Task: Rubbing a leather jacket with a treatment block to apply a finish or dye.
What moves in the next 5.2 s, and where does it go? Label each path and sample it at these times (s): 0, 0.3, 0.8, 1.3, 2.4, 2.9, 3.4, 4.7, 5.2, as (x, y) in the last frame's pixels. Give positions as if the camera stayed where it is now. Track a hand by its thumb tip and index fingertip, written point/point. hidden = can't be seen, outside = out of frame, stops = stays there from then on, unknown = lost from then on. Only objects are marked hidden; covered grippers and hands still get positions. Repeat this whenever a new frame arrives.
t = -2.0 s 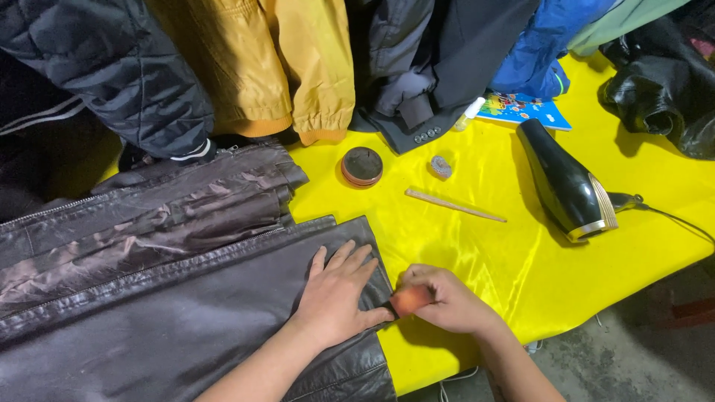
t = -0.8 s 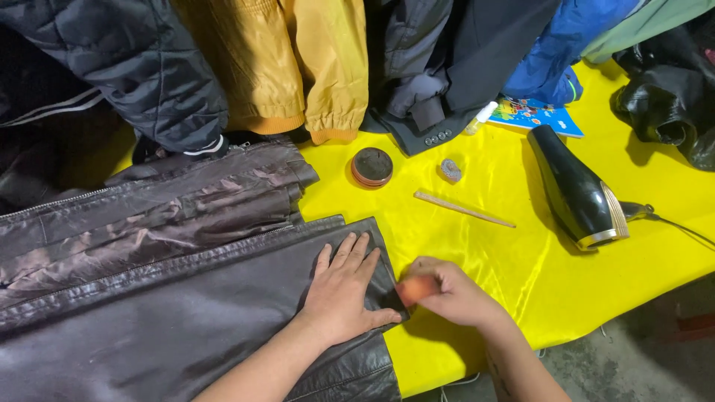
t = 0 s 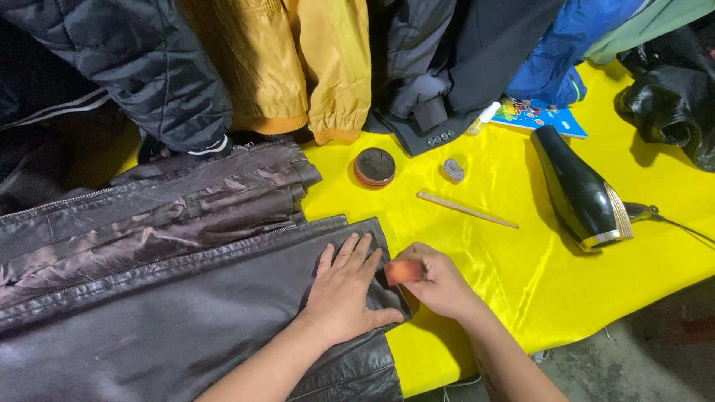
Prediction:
orange sponge block: (403, 271) (417, 282) (399, 269) (410, 257) (421, 209) (374, 154) (369, 157) (405, 279) (415, 282)
right hand: (394, 278)/(391, 273) (409, 295)/(406, 290) (391, 284)/(395, 278) (395, 271)/(394, 260) (407, 219)/(414, 199) (366, 160)/(380, 159) (363, 158)/(376, 162) (401, 294)/(401, 282) (404, 295)/(405, 285)

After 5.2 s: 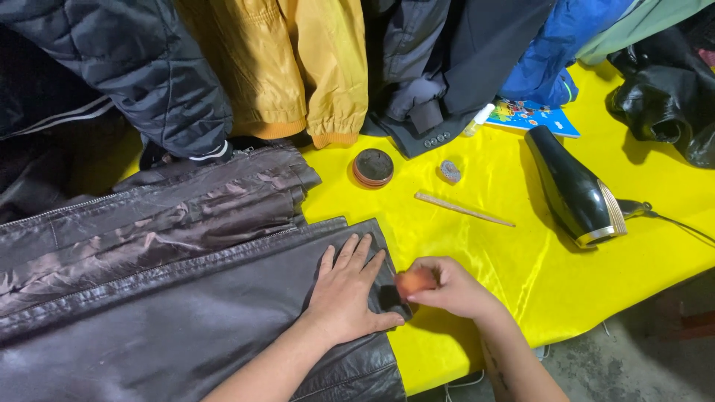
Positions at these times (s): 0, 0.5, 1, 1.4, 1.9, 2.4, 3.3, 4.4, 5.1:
orange sponge block: (416, 283) (406, 273) (404, 281) (418, 288) (427, 289) (426, 299) (415, 295) (408, 288) (406, 285)
right hand: (405, 295)/(405, 285) (400, 281)/(396, 264) (403, 289)/(395, 271) (414, 298)/(406, 281) (415, 303)/(409, 282) (413, 307)/(409, 292) (413, 301)/(401, 289) (409, 294)/(396, 280) (408, 293)/(395, 278)

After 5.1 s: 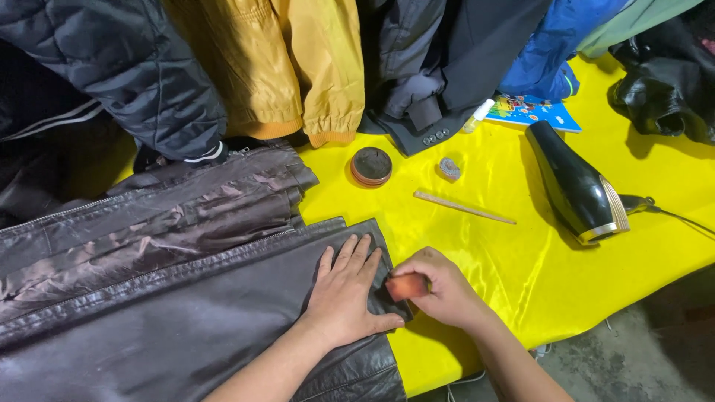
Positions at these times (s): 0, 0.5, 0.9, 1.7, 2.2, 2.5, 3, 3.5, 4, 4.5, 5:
orange sponge block: (406, 286) (403, 282) (412, 284) (421, 226) (398, 151) (376, 153) (368, 156) (366, 158) stops
left hand: (405, 321)/(380, 249) (405, 320)/(381, 251) (406, 321)/(380, 250) (407, 321)/(381, 251) (383, 228)/(360, 189) (377, 192)/(339, 157) (383, 186)/(358, 151) (378, 183)/(358, 153) stops
right hand: (407, 294)/(394, 279) (405, 289)/(392, 273) (409, 292)/(399, 277) (410, 237)/(413, 208) (385, 157)/(403, 134) (366, 161)/(376, 146) (363, 165)/(370, 149) (360, 166)/(365, 151) (360, 169)/(364, 155) stops

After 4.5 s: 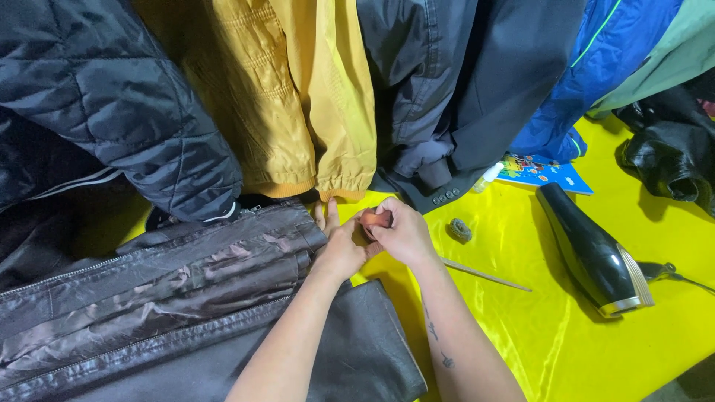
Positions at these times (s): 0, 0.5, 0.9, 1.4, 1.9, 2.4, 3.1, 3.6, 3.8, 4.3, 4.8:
orange sponge block: (374, 221) (376, 222) (386, 216) (379, 217) (377, 221) (377, 223) (386, 215) (427, 280) (440, 282) (446, 279) (423, 292)
left hand: (389, 243)/(370, 210) (386, 241)/(368, 208) (392, 246)/(369, 208) (389, 245)/(366, 213) (388, 244)/(367, 212) (388, 244)/(365, 209) (389, 245)/(367, 210) (387, 252)/(362, 212) (386, 262)/(356, 213) (381, 328)/(368, 288) (401, 364)/(381, 301)
right hand: (369, 231)/(373, 217) (371, 233)/(373, 219) (377, 225)/(381, 213) (374, 226)/(379, 211) (371, 232)/(375, 217) (373, 235)/(374, 221) (377, 224)/(382, 210) (420, 276)/(425, 261) (436, 276)/(441, 262) (445, 272)/(452, 258) (409, 300)/(418, 278)

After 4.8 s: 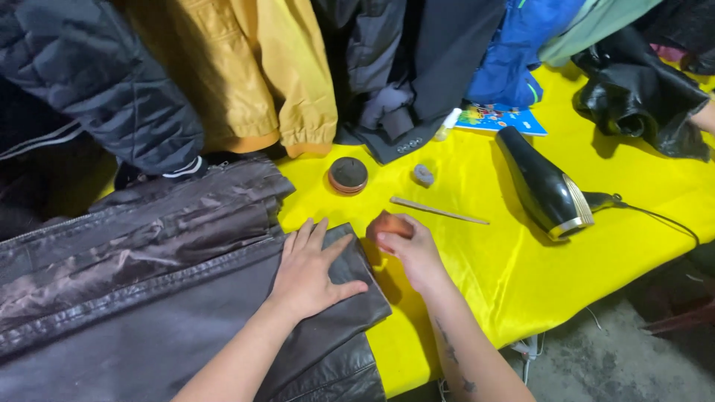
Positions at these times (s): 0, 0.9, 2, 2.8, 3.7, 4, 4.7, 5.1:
orange sponge block: (389, 229) (389, 271) (394, 297) (386, 284) (377, 274) (382, 273) (376, 261) (384, 285)
left hand: (368, 287)/(349, 238) (364, 298)/(359, 258) (363, 300)/(357, 261) (363, 300)/(358, 260) (365, 299)/(352, 252) (364, 300)/(352, 252) (365, 298)/(352, 248) (367, 300)/(350, 247)
right hand: (375, 236)/(384, 217) (377, 283)/(381, 265) (402, 301)/(376, 292) (400, 291)/(372, 278) (386, 276)/(358, 268) (393, 278)/(367, 271) (388, 268)/(363, 257) (393, 286)/(368, 283)

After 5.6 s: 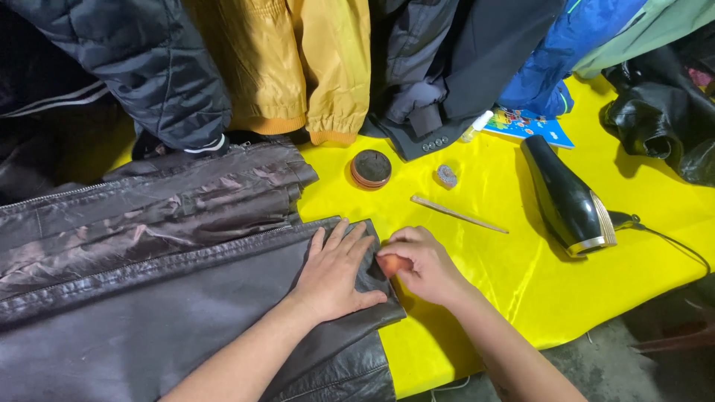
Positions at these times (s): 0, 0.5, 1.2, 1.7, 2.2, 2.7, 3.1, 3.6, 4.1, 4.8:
orange sponge block: (392, 264) (392, 272) (391, 276) (398, 274) (390, 256) (406, 288) (400, 285) (395, 276) (402, 270) (388, 249)
right hand: (402, 269)/(377, 258) (400, 280)/(381, 263) (391, 280)/(381, 265) (402, 276)/(384, 266) (394, 261)/(377, 251) (411, 289)/(392, 286) (406, 288)/(387, 282) (402, 280)/(383, 274) (408, 278)/(391, 269) (394, 256)/(377, 247)

